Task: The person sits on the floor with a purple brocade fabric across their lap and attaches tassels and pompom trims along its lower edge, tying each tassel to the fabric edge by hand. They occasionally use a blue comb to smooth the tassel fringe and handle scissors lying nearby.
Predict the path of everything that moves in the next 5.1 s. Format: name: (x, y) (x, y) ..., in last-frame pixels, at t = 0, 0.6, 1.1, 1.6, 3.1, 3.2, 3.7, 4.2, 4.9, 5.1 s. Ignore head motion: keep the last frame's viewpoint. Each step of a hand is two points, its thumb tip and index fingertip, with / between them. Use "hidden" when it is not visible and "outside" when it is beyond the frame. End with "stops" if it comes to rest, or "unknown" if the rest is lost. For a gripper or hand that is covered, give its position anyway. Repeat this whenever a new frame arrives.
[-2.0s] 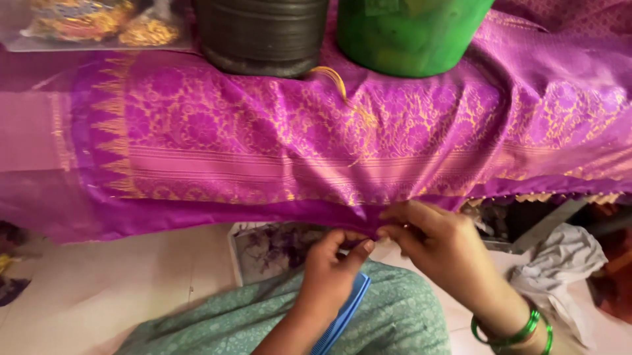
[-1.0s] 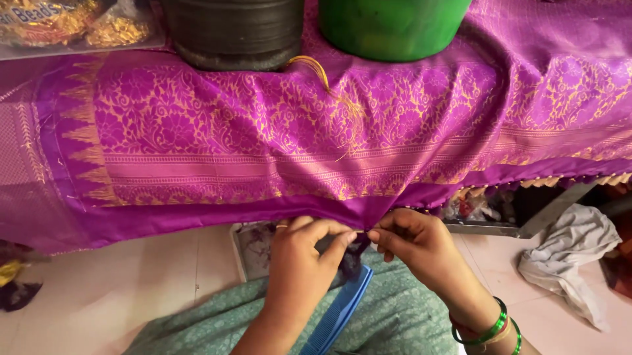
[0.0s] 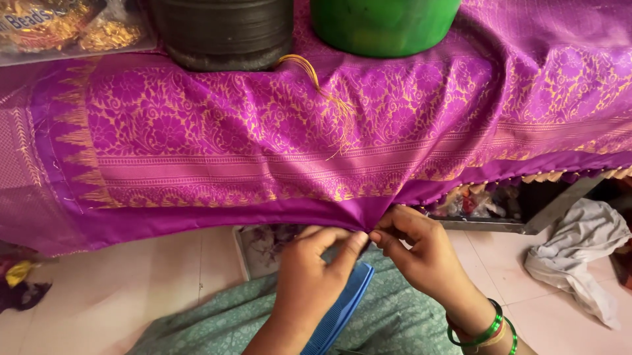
purple tassel thread bundle: (363, 243) (359, 251) (359, 242) (361, 246) (360, 251) (361, 250) (362, 249) (368, 261) (362, 251) (359, 271)
left hand: (357, 233)/(351, 233) (357, 236)/(353, 234) (352, 244)/(348, 246) (359, 262)/(356, 261) (363, 248)/(362, 249) (365, 249)/(364, 250) (374, 256)/(367, 253) (354, 246)/(368, 221) (356, 232)/(350, 232) (367, 242)/(361, 238)
right hand: (374, 237)/(370, 228) (370, 236)/(372, 230) (386, 240)/(385, 224) (384, 243)/(382, 227) (378, 251)/(376, 241) (375, 253)/(376, 242) (384, 239)/(384, 236) (389, 250)/(387, 245) (393, 248)/(379, 239) (379, 254)/(378, 244)

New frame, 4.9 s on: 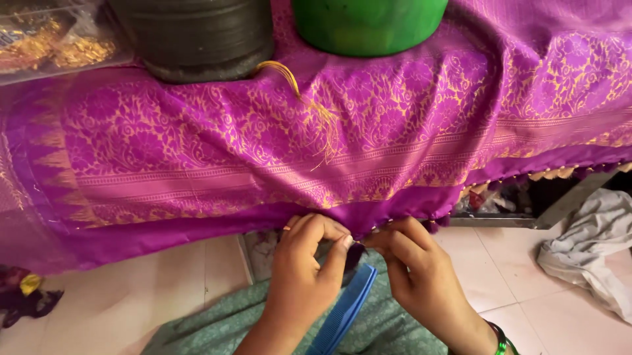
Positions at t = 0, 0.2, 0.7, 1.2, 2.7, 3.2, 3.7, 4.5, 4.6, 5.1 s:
black-handled scissors: hidden hidden hidden hidden hidden outside (439, 328) (454, 295) (457, 287) (401, 262)
purple tassel thread bundle: (354, 256) (352, 277) (344, 257) hidden (351, 249) (342, 235) (341, 252) (341, 248) (341, 246) (342, 262)
left hand: (346, 238)/(340, 238) (358, 247)/(352, 243) (351, 250)/(349, 247) (347, 248)/(340, 240) (354, 261)/(352, 260) (336, 235)/(334, 234) (333, 233)/(333, 234) (355, 224)/(355, 216) (351, 224)/(353, 222) (345, 235)/(354, 234)
right hand: (387, 252)/(371, 243) (372, 259)/(371, 249) (366, 247)/(368, 221) (362, 244)/(355, 229) (372, 304)/(363, 295) unknown

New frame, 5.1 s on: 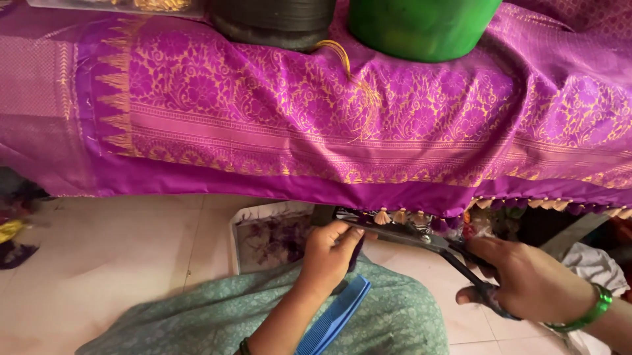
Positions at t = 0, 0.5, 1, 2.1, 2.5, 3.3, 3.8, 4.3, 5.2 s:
black-handled scissors: (427, 240) (408, 237) outside outside stops
purple tassel thread bundle: (354, 252) (353, 253) (306, 325) hidden hidden (358, 245) (362, 239) (358, 242) (350, 249)
left hand: (362, 228)/(369, 230) (358, 229)/(367, 233) (306, 325)/(315, 327) (372, 215)/(375, 201) (371, 203)/(376, 198) (358, 224)/(361, 218) (360, 222)/(363, 222) (364, 218)/(371, 224) (357, 208)/(375, 216)
right hand: (457, 299)/(463, 253) (436, 296)/(441, 247) outside (381, 232)/(383, 225) (382, 235)/(382, 233) (372, 237)/(366, 235) (367, 233)/(364, 231) (398, 219)/(409, 204) (403, 197)/(404, 199)

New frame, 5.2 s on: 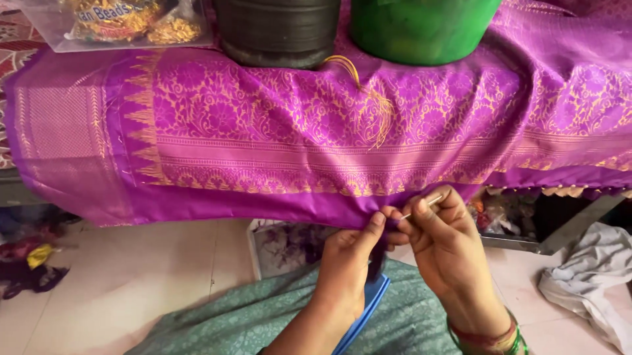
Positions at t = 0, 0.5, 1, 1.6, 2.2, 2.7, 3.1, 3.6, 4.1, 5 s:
blue plastic comb: (363, 316) (363, 316) (363, 316) (363, 316) (363, 316) (353, 328) (471, 255) (426, 264) (418, 245) outside
purple tassel thread bundle: (376, 258) (442, 196) (393, 280) (368, 234) (365, 246) (368, 235) (364, 262) (357, 240) (377, 252) (374, 236)
thin metal crochet hook: (423, 206) (559, 157) hidden hidden (358, 278) hidden hidden hidden hidden hidden
left hand: (379, 217)/(397, 224) (379, 218)/(390, 225) (377, 240)/(382, 228) (367, 235)/(377, 237) (377, 219)/(378, 208) (373, 216)/(375, 215) (381, 220)/(381, 219) (377, 203)/(380, 209) (381, 205)/(378, 211) (376, 240)/(385, 242)
right hand: (424, 202)/(426, 204) (564, 153)/(563, 170) (448, 309)/(432, 317) (392, 206)/(381, 219) (404, 267)/(392, 278) (358, 334)/(348, 325) (451, 259)/(422, 237) (437, 238)/(417, 245) (449, 225)/(429, 206) (399, 321)/(396, 294)

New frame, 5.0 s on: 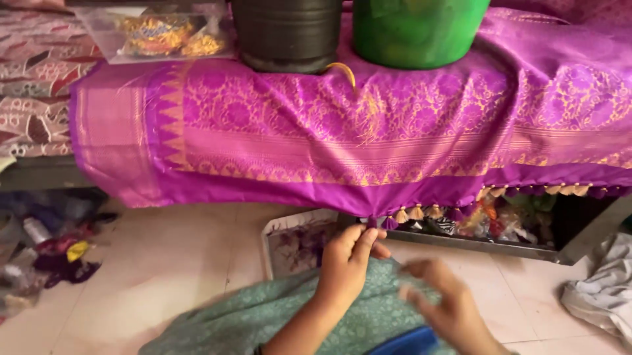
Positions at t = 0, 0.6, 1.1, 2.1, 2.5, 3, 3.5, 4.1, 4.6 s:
purple tassel thread bundle: (371, 229) (377, 231) (376, 240) (374, 257) (377, 239) (382, 239) (371, 253) (376, 257) (377, 237)
single gold thread strand: hidden hidden (373, 124) hidden hidden (393, 257) (477, 238) (408, 243) hidden
left hand: (373, 232)/(382, 236) (377, 222)/(380, 233) (378, 223)/(385, 219) (365, 223)/(369, 226) (371, 222)/(379, 225) (376, 223)/(386, 229) (368, 220)/(377, 227) (376, 223)/(386, 230) (374, 219)/(383, 225)
right hand: (393, 309)/(391, 283) (384, 234)/(372, 231) (401, 139)/(388, 118) (599, 266)/(599, 267) (425, 259)/(417, 247) (391, 259)/(406, 242) (526, 247)/(538, 223) (418, 248)/(423, 236) (431, 270)/(429, 270)

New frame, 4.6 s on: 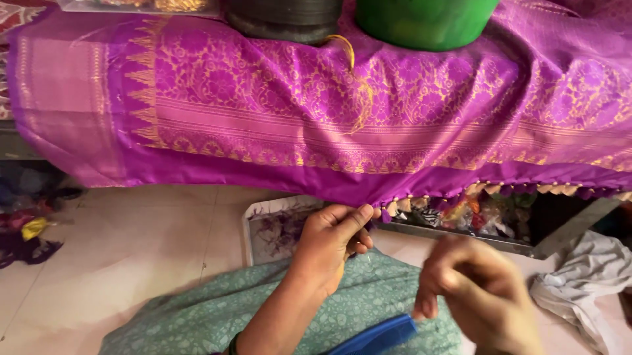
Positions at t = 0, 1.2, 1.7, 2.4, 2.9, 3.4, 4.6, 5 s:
purple tassel thread bundle: (369, 229) (368, 230) (358, 251) hidden hidden (347, 249) (342, 250) (330, 232)
single gold thread strand: hidden (366, 261) (388, 221) hidden hidden (372, 218) (370, 221) hidden
left hand: (367, 209)/(375, 215) (367, 210)/(378, 217) (374, 226)/(379, 231) (351, 217)/(355, 213) (354, 219)/(353, 209) (359, 221)/(362, 218) (354, 221)/(357, 218) (356, 221)/(353, 217)
right hand: (429, 270)/(426, 270) (392, 277)/(390, 268) (398, 225)/(391, 216) (344, 203)/(338, 198) (353, 198)/(350, 194) (390, 225)/(385, 215) (387, 225)/(382, 216) (376, 217)/(361, 210)

